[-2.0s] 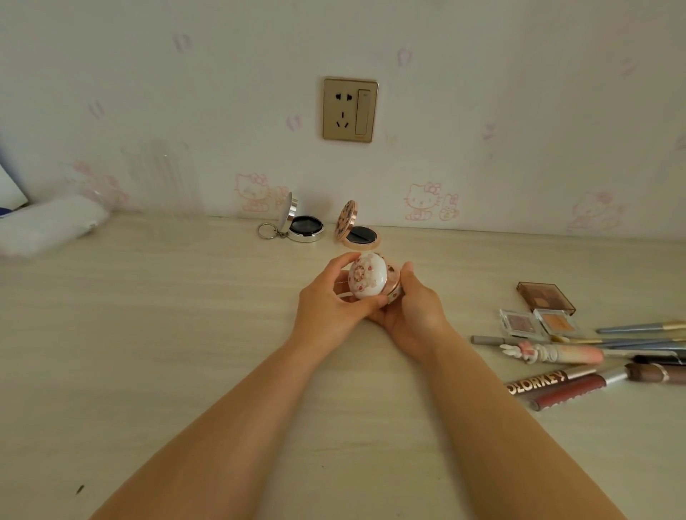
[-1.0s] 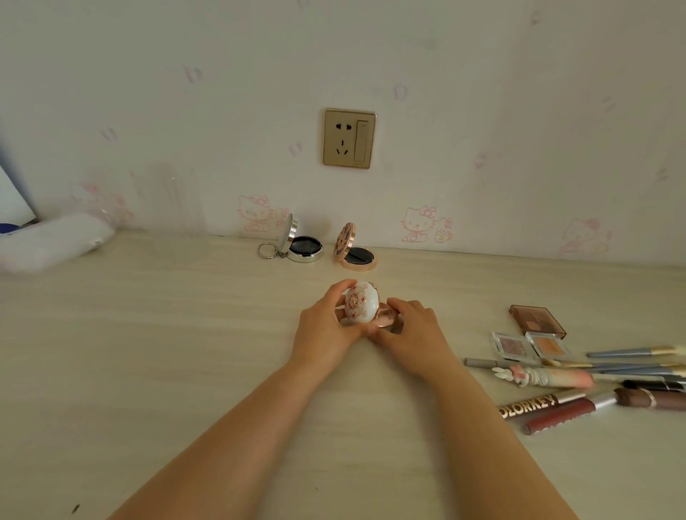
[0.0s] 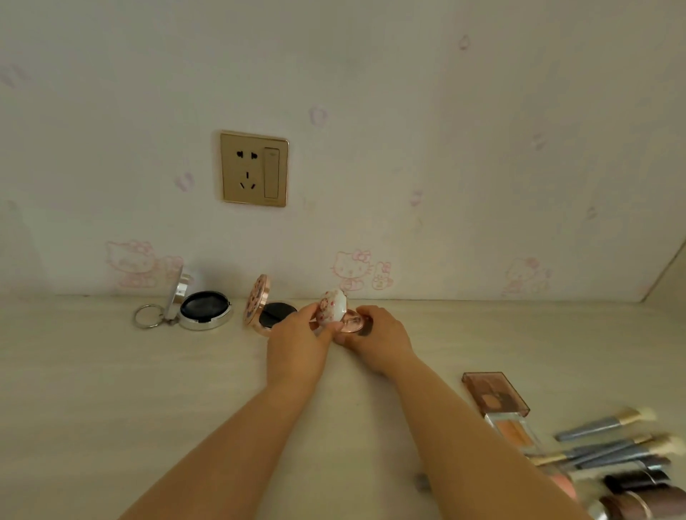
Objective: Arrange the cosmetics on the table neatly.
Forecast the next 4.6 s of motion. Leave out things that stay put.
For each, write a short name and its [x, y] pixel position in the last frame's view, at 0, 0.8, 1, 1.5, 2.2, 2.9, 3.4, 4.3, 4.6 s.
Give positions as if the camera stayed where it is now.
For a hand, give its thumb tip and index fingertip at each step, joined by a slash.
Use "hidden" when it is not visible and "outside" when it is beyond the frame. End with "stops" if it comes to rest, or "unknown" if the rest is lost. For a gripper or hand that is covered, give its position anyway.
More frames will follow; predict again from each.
brown eyeshadow palette: [495, 393] [495, 393] [495, 393] [495, 393] [492, 389] [393, 330] [303, 380] stops
left hand: [340, 319]/[326, 303] [325, 322]/[313, 299] [319, 336]/[325, 335] [445, 425]/[451, 417] [489, 379]/[470, 387] [408, 334]/[402, 338] [295, 387]/[291, 363] [266, 368]/[285, 375] [259, 365]/[278, 367]
right hand: [333, 332]/[356, 306] [338, 331]/[375, 295] [350, 356]/[378, 317] [505, 407]/[481, 387] [523, 406]/[518, 402] [411, 343]/[407, 315] [302, 385]/[284, 384] [330, 372]/[297, 387] [338, 378]/[310, 375]

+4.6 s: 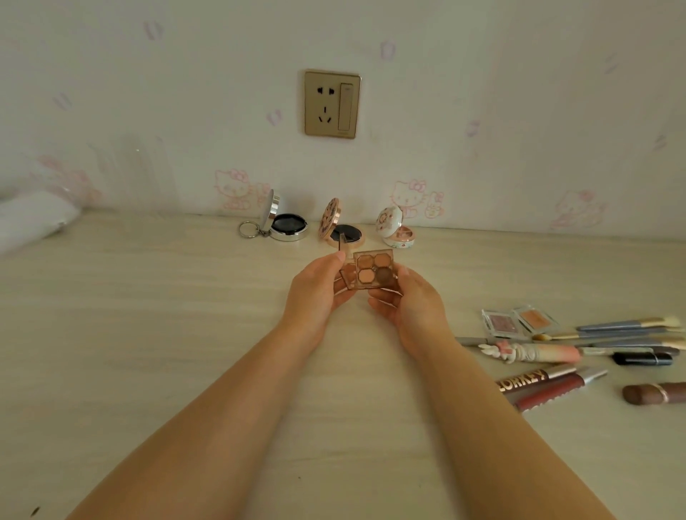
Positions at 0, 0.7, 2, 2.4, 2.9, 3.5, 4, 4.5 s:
brown eyeshadow palette: [370, 270] [358, 292] [281, 254] stops
mauve eyeshadow in clear square case: [503, 324] [503, 324] [503, 324] [503, 324] [502, 320] [501, 316] [485, 307] [335, 273]
left hand: [341, 254]/[356, 256] [339, 256]/[340, 273] [259, 220]/[257, 253] [244, 230]/[245, 242] [462, 308]/[460, 301] [514, 326]/[494, 306] [505, 316]/[480, 295] [356, 278]/[343, 266]
right hand: [399, 270]/[378, 265] [363, 293]/[370, 285] [288, 254]/[299, 255] [311, 249]/[307, 260] [516, 298]/[494, 291] [536, 326]/[520, 324] [522, 319]/[502, 297] [357, 269]/[336, 256]

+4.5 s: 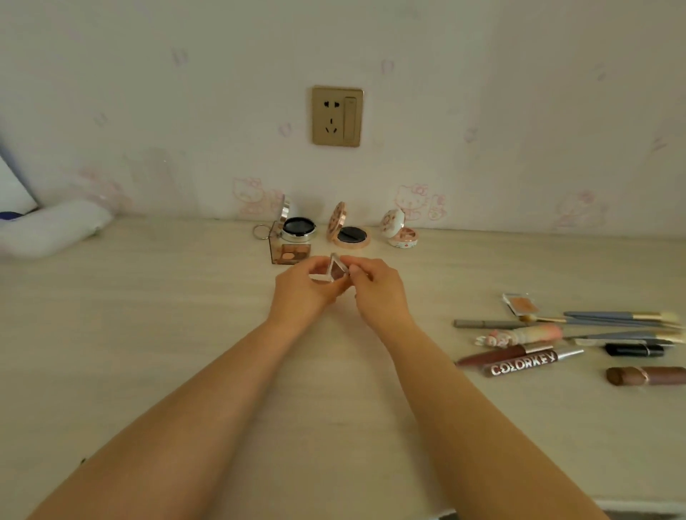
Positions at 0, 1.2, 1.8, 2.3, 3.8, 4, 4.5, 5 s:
mauve eyeshadow in clear square case: [338, 269] [350, 284] [346, 298] [352, 276] [351, 260] stops
orange eyeshadow in clear square case: [522, 306] [522, 306] [522, 306] [522, 306] [517, 304] [518, 304] [503, 280] [388, 264]
left hand: [357, 273]/[345, 263] [345, 295]/[336, 264] [337, 297]/[332, 269] [339, 279]/[335, 262] [515, 292]/[498, 279] [499, 292]/[494, 287] [506, 281]/[509, 288] [392, 251]/[402, 268]
right hand: [357, 265]/[339, 254] [362, 280]/[345, 284] [349, 302]/[360, 279] [353, 279]/[362, 263] [548, 302]/[539, 295] [542, 303]/[539, 307] [526, 285]/[506, 264] [403, 255]/[385, 242]

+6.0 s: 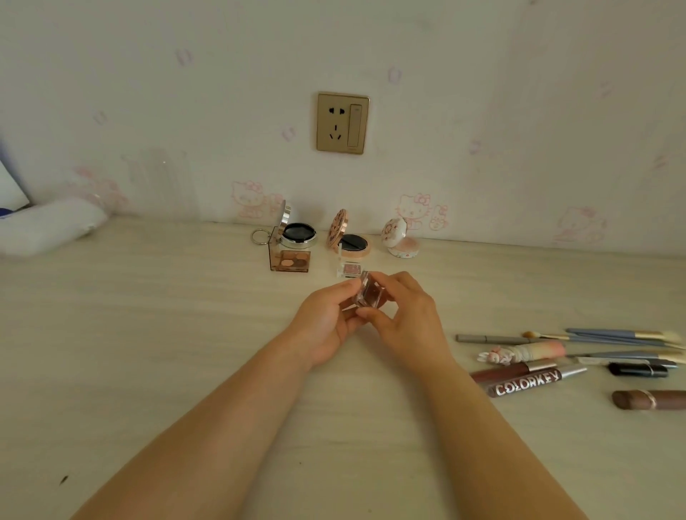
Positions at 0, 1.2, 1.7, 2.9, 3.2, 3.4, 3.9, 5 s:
orange eyeshadow in clear square case: [370, 293] [374, 305] [372, 296] [393, 293] [422, 293] [418, 296] [410, 281] [410, 273]
left hand: [361, 279]/[379, 280] [373, 320]/[387, 279] [380, 317]/[378, 269] [387, 301]/[376, 265] [414, 291]/[401, 270] [411, 298]/[400, 279] [400, 280]/[390, 270] [491, 372]/[477, 364]
right hand: [359, 305]/[364, 269] [371, 288]/[361, 301] [374, 295]/[361, 283] [393, 307]/[396, 277] [421, 305]/[423, 282] [417, 305]/[418, 284] [408, 288]/[410, 272] [535, 354]/[524, 346]

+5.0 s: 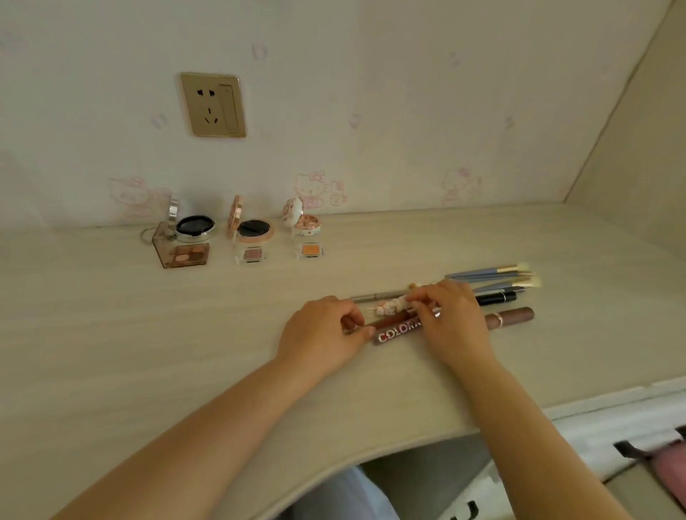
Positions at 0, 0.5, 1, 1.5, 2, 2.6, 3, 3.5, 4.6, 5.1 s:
brown Colorkey lip gloss with gold cap: [388, 322] [338, 305] [192, 312] [186, 318] [195, 318] [198, 316] [197, 304] [192, 280] [189, 289] [189, 289]
left hand: [376, 325]/[365, 321] [318, 303]/[313, 298] [191, 305]/[190, 312] [181, 316]/[189, 318] [196, 321]/[194, 316] [188, 320]/[193, 311] [184, 308]/[191, 298] [180, 286]/[179, 279] [171, 271]/[163, 259] [395, 331]/[384, 314]
right hand: [415, 302]/[407, 297] [378, 290]/[379, 285] [237, 287]/[238, 309] [242, 301]/[231, 302] [241, 303]/[234, 299] [249, 301]/[236, 302] [248, 295]/[239, 296] [242, 273]/[247, 269] [256, 255]/[256, 249] [431, 316]/[427, 312]

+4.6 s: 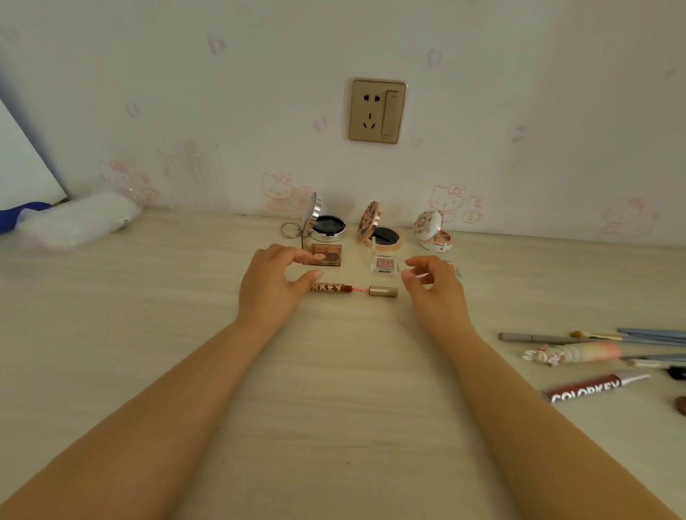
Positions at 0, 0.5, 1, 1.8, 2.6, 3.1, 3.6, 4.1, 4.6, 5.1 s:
red Colorkey lip gloss with silver cap: [594, 387] [594, 387] [600, 381] [368, 315] [360, 325] [357, 327] [354, 322] [349, 320] [338, 304] [338, 304]
left hand: [320, 269]/[313, 256] [581, 391]/[559, 365] [589, 378]/[571, 359] [354, 315]/[351, 315] [351, 328]/[345, 318] [343, 325]/[343, 314] [339, 323]/[341, 312] [339, 317]/[339, 306] [319, 306]/[317, 297] [322, 303]/[320, 294]
right hand: [403, 267]/[403, 260] [618, 379]/[611, 372] [631, 383]/[630, 361] [403, 301]/[402, 314] [385, 328]/[385, 322] [389, 325]/[390, 325] [392, 314]/[387, 324] [391, 314]/[387, 319] [385, 302]/[378, 294] [389, 303]/[384, 295]

